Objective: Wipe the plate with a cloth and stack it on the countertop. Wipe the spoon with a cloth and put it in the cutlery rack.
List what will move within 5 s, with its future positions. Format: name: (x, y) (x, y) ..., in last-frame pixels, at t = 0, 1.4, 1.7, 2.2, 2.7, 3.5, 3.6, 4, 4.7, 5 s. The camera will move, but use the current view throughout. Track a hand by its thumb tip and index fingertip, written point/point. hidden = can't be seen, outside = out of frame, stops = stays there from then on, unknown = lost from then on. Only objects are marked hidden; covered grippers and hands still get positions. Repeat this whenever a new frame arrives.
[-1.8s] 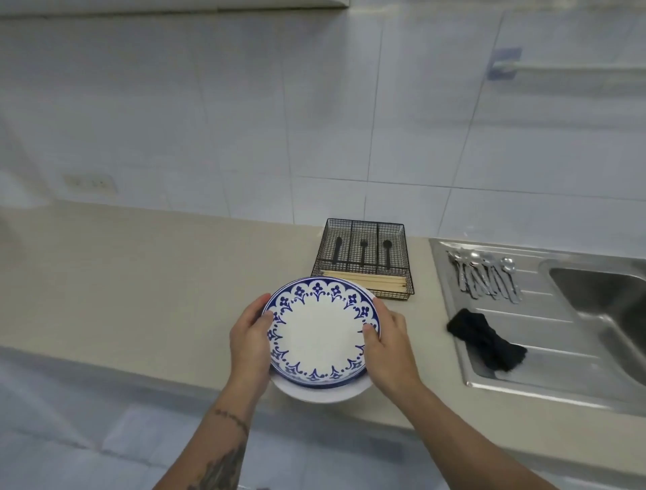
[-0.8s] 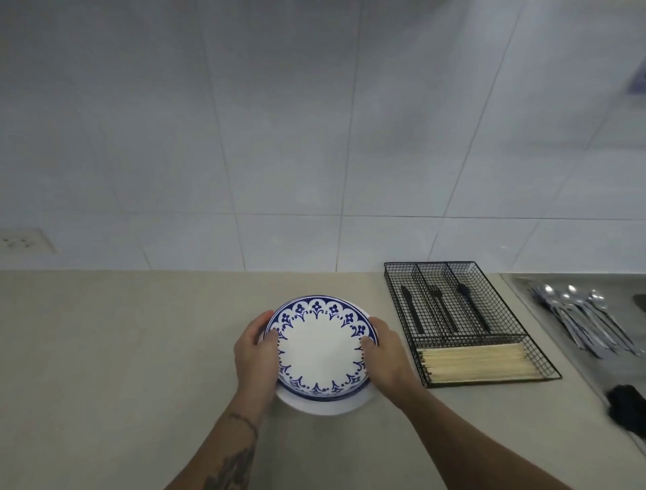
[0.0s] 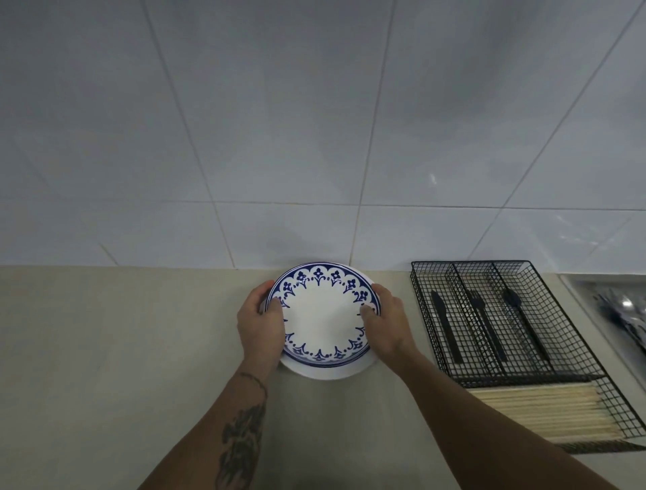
left hand: (277, 305)/(279, 283) outside outside outside outside outside/(644, 337) outside/(645, 341) outside outside outside
right hand: (363, 306)/(363, 287) outside outside outside outside outside outside outside outside outside

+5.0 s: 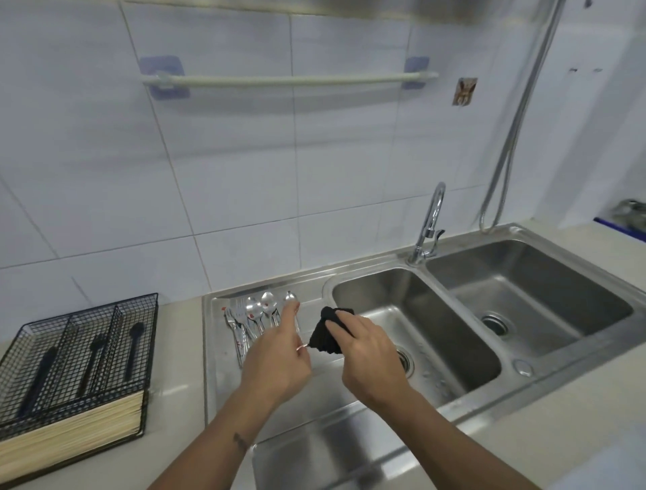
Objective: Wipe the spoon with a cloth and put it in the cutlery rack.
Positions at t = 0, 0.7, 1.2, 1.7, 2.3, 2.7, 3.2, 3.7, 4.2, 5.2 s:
black cloth: (330, 330) (365, 316) (373, 302) (347, 315) (354, 304) (347, 318) (347, 321) (351, 313) (341, 325) (346, 320)
metal spoon: (305, 347) (354, 326) (360, 312) (339, 326) (327, 326) (315, 323) (312, 317) (322, 312) (325, 318) (314, 317)
left hand: (305, 344)/(301, 296) (346, 327)/(337, 282) (346, 320)/(341, 281) (327, 329)/(321, 295) (323, 341)/(327, 318) (318, 326)/(321, 321) (307, 317)/(309, 311) (316, 313)/(305, 305) (311, 313)/(315, 313) (306, 318)/(299, 314)
right hand: (348, 360)/(328, 328) (390, 335)/(376, 303) (396, 314)/(378, 288) (371, 338)/(351, 304) (378, 328)/(359, 294) (368, 330)/(344, 303) (367, 340)/(347, 306) (372, 330)/(355, 305) (363, 359)/(339, 321) (366, 340)/(346, 311)

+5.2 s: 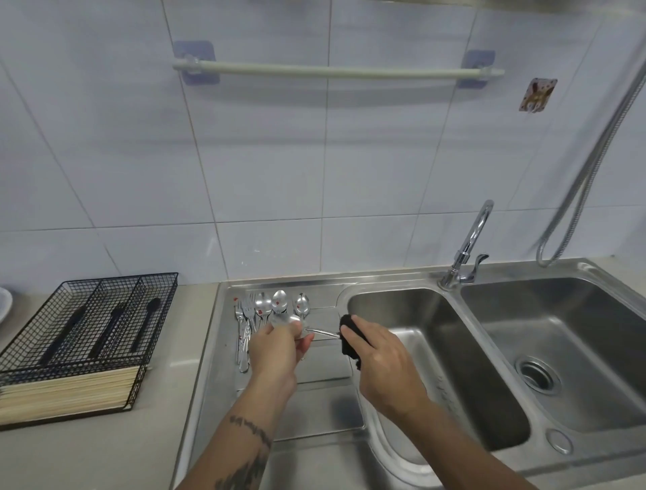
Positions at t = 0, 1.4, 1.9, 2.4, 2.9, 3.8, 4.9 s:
black cloth: (349, 338) (318, 345) (273, 350) (234, 337) (276, 332) (334, 337) (325, 350)
metal spoon: (309, 330) (284, 335) (216, 341) (141, 314) (147, 315) (151, 319) (151, 319)
left hand: (301, 329)/(296, 323) (277, 331)/(281, 330) (198, 328)/(205, 329) (148, 292)/(144, 301) (152, 318)/(155, 304) (270, 338)/(258, 314) (263, 343)/(248, 317)
right hand: (364, 367)/(346, 330) (332, 367)/(311, 335) (281, 363)/(265, 333) (242, 348)/(227, 323) (283, 341)/(271, 317) (345, 347)/(325, 324) (334, 359)/(313, 335)

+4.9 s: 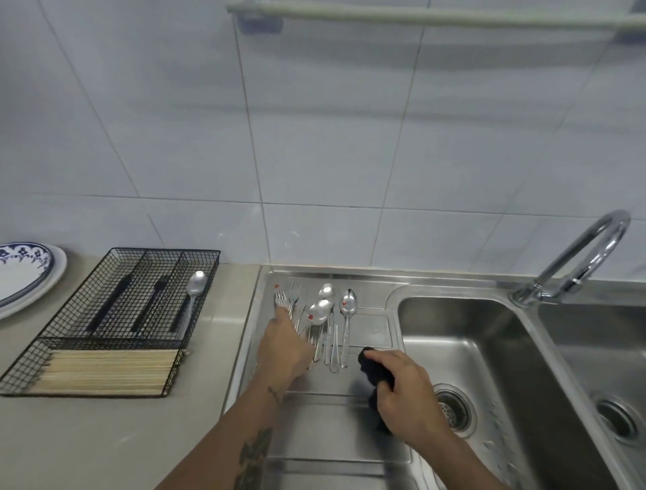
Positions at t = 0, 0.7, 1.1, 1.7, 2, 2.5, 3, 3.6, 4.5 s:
black cloth: (376, 371) (350, 387) (389, 389) (475, 380) (508, 377) (481, 369) (439, 397) (439, 398) (453, 389)
metal spoon: (308, 331) (325, 384) (354, 393) (444, 385) (472, 387) (439, 380) (405, 390) (403, 396) (408, 387)
left hand: (304, 346)/(289, 314) (310, 394)/(324, 317) (355, 406)/(356, 322) (466, 402)/(441, 322) (486, 394)/(468, 327) (460, 387)/(462, 350) (402, 395)/(418, 395) (406, 402)/(431, 415) (414, 391)/(432, 406)
right hand: (385, 384)/(362, 351) (358, 428)/(338, 387) (401, 425)/(385, 374) (486, 427)/(467, 379) (519, 416)/(501, 373) (501, 410)/(484, 367) (450, 428)/(441, 391) (480, 433)/(448, 379) (467, 425)/(445, 378)

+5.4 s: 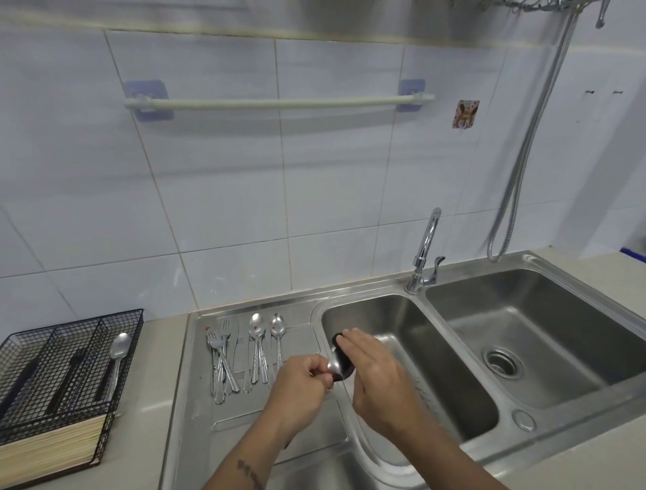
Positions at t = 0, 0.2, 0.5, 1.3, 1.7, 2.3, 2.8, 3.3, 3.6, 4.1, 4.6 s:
black cloth: (342, 351) (359, 352) (347, 349) (336, 350) (333, 349) (298, 346) (236, 351) (223, 359) (249, 355) (281, 357) (306, 364)
metal spoon: (323, 377) (323, 373) (328, 364) (297, 335) (296, 342) (286, 366) (223, 374) (103, 361) (117, 358) (121, 354) (121, 354)
left hand: (325, 379)/(332, 385) (323, 378)/(333, 382) (322, 352)/(322, 353) (294, 328)/(293, 329) (290, 343)/(298, 338) (287, 367)/(293, 383) (219, 374)/(229, 377) (94, 371)/(103, 361) (110, 363)/(117, 362) (217, 353)/(222, 344) (252, 363)/(251, 358)
right hand: (364, 368)/(342, 337) (376, 367)/(352, 335) (357, 363)/(344, 323) (358, 389)/(335, 343) (348, 374)/(330, 339) (322, 374)/(294, 347) (274, 378)/(240, 351) (247, 371)/(217, 352) (267, 364)/(245, 348) (295, 365)/(278, 348) (318, 371)/(304, 346)

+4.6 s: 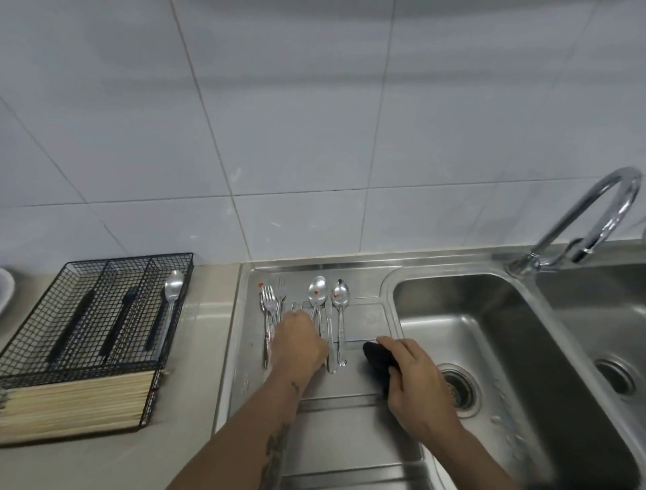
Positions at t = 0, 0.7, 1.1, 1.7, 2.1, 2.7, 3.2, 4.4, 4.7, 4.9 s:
black cloth: (378, 360) (371, 357) (369, 362) (370, 361) (423, 370) (442, 401) (471, 408) (432, 431) (438, 428) (462, 431)
metal spoon: (316, 312) (318, 315) (318, 321) (346, 377) (388, 403) (402, 419) (416, 448) (389, 402) (385, 399) (396, 410)
left hand: (309, 340)/(308, 331) (314, 336)/(311, 335) (310, 334)/(311, 329) (352, 370)/(349, 367) (388, 386)/(383, 386) (386, 403)/(397, 408) (408, 433)/(419, 458) (387, 399)/(384, 395) (386, 401)/(388, 385) (394, 406)/(396, 398)
right hand: (393, 372)/(377, 338) (386, 370)/(369, 340) (380, 368)/(371, 349) (398, 397)/(372, 356) (456, 411)/(434, 364) (474, 455)/(437, 404) (501, 452)/(475, 395) (460, 475)/(432, 416) (470, 475)/(431, 412) (494, 464)/(453, 410)

